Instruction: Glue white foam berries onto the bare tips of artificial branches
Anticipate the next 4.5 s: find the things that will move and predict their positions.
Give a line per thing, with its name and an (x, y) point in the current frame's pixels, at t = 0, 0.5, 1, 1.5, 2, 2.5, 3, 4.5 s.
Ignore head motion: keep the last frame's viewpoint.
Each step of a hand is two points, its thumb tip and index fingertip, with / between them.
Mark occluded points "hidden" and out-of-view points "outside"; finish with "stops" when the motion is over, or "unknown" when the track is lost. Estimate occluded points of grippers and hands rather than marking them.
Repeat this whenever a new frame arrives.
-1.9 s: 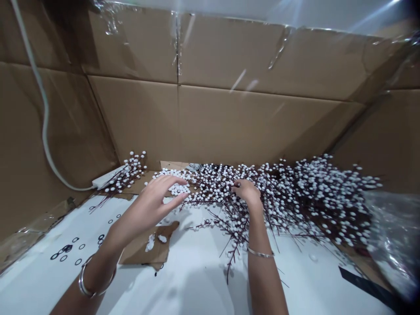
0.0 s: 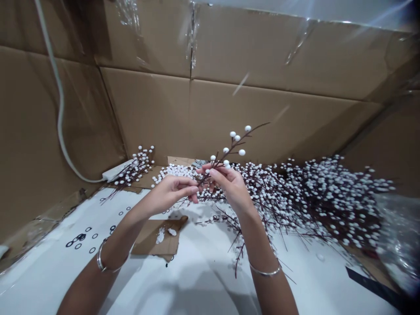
brown branch with white berries: (226, 154) (185, 126) (184, 130) (188, 129) (191, 132) (191, 132) (194, 134) (207, 144)
cardboard glue applicator strip: (178, 226) (178, 225) (183, 213) (202, 156) (197, 160) (196, 160) (213, 152) (221, 151)
left hand: (199, 187)/(198, 199) (175, 164)/(176, 171) (177, 164)/(179, 169) (183, 166)/(183, 170) (185, 166)/(185, 172) (186, 166)/(184, 172) (186, 167)/(184, 171) (191, 173)/(189, 177)
right hand: (213, 168)/(205, 166) (185, 218)/(187, 219) (188, 204)/(192, 205) (215, 166)/(215, 163) (211, 169)/(211, 166) (210, 170)/(209, 167) (225, 166)/(225, 162) (230, 164)/(231, 162)

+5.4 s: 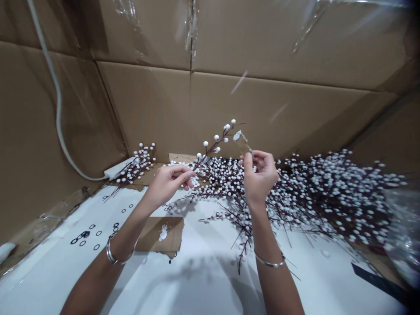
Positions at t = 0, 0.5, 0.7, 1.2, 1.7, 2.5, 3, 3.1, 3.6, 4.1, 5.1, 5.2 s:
brown branch with white berries: (213, 148) (213, 148) (213, 147) (213, 148) (218, 153) (217, 154) (201, 141) (199, 141) (200, 143) (210, 143) (216, 126) (215, 128)
cardboard glue applicator strip: (243, 143) (241, 143) (242, 143) (246, 143) (258, 144) (256, 144) (211, 173) (197, 189) (179, 222) stops
left hand: (194, 173)/(194, 181) (194, 173)/(194, 181) (194, 173)/(194, 181) (194, 173)/(194, 181) (197, 177)/(197, 184) (197, 177)/(197, 184) (183, 167)/(184, 173) (182, 166)/(183, 172) (183, 167)/(184, 173) (194, 170)/(196, 177) (183, 188)/(183, 188) (182, 188)/(183, 187)
right hand: (249, 154)/(250, 154) (247, 155)/(249, 154) (249, 156)/(250, 154) (254, 154)/(254, 154) (264, 152)/(266, 154) (262, 152)/(263, 154) (220, 171)/(217, 170) (204, 183)/(200, 184) (182, 212)/(178, 211) (198, 170)/(193, 166) (209, 166)/(208, 164) (208, 166)/(208, 165)

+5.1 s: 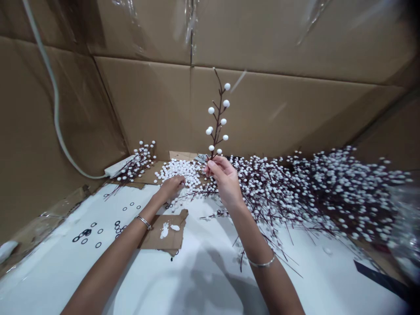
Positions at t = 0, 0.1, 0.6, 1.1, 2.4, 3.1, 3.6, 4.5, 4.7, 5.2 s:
brown branch with white berries: (218, 123) (216, 124) (208, 130) (213, 127) (201, 135) (199, 138) (197, 138) (217, 132) (207, 133) (224, 150)
white foam berry: hidden hidden (192, 165) (194, 164) (194, 164) (195, 165) (196, 165) (199, 160) (198, 158) hidden
left hand: (183, 186)/(184, 186) (183, 185)/(184, 185) (194, 168)/(195, 163) (195, 167)/(194, 159) (194, 166)/(193, 160) (196, 169)/(194, 162) (197, 168)/(195, 163) (201, 180)/(203, 178) (200, 179)/(202, 182) (208, 187)/(210, 192)
right hand: (210, 163)/(209, 161) (209, 163)/(209, 162) (201, 167)/(201, 167) (204, 167)/(206, 166) (198, 170)/(204, 175) (198, 169)/(203, 174) (198, 170)/(202, 173) (203, 168)/(203, 171) (205, 170)/(200, 164) (218, 159)/(218, 155)

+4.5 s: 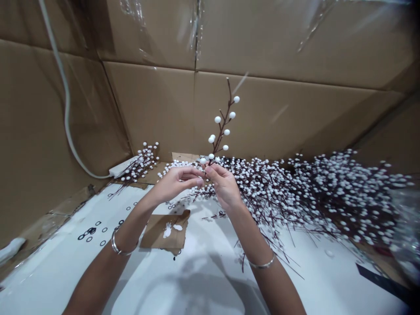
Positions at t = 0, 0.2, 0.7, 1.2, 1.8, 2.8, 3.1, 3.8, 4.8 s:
brown branch with white berries: (221, 134) (211, 135) (228, 152) (227, 150) (217, 160) (207, 165) (208, 166) (208, 166) (219, 163)
white foam berry: hidden hidden hidden hidden hidden (197, 164) (198, 164) (199, 166) (210, 162)
left hand: (205, 180)/(206, 178) (204, 179)/(205, 183) (211, 187)/(213, 192) (178, 196)/(176, 195) (192, 175)/(193, 175) (195, 163)/(193, 162) (197, 164)/(195, 163) (199, 165)/(196, 165) (216, 196)/(218, 200)
right hand: (206, 168)/(206, 171) (209, 171)/(204, 165) (221, 160)/(222, 156) (224, 158)/(223, 158) (214, 163)/(213, 165) (202, 169)/(203, 171) (203, 168)/(203, 170) (203, 170)/(202, 169) (218, 162)/(214, 161)

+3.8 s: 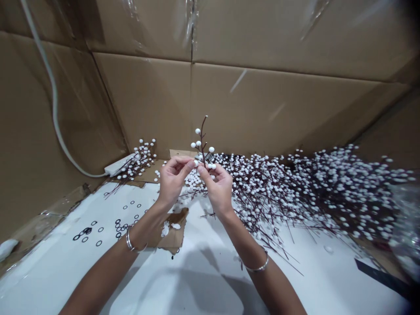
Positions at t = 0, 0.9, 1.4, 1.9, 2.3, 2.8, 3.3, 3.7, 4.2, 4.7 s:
brown branch with white berries: (205, 164) (217, 160) (224, 168) (222, 169) (215, 176) (203, 182) (203, 183) (206, 183) stops
white foam berry: (196, 163) (207, 159) hidden hidden hidden hidden hidden hidden hidden hidden
left hand: (195, 162)/(193, 162) (214, 194)/(216, 199) (209, 193)/(211, 197) (173, 186)/(174, 187) (184, 173)/(185, 171) (191, 159)/(190, 154) (194, 161)/(191, 158) (197, 164)/(193, 160) (199, 166)/(194, 163) (198, 163)/(193, 154)
right hand: (201, 167)/(200, 166) (216, 158)/(212, 158) (233, 152)/(234, 151) (225, 156)/(229, 154) (214, 160)/(217, 161) (200, 168)/(199, 169) (200, 168)/(201, 170) (201, 168)/(203, 171) (203, 167)/(203, 168) (204, 166)/(204, 165)

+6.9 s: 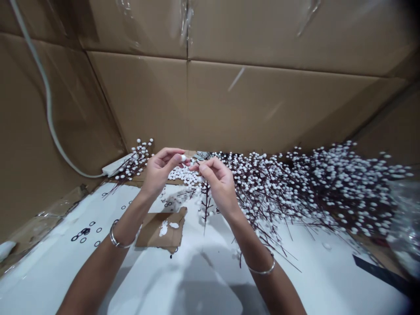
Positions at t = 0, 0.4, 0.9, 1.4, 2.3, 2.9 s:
white foam berry: (183, 158) (188, 159) (189, 160) (190, 161) stops
left hand: (183, 156)/(185, 153) (187, 157)/(187, 154) (187, 158)/(187, 156) (188, 159)/(189, 155) (189, 160)/(190, 159) (191, 161)/(191, 160)
right hand: (202, 164)/(200, 172) (198, 171)/(197, 176) (197, 171)/(196, 176) stops

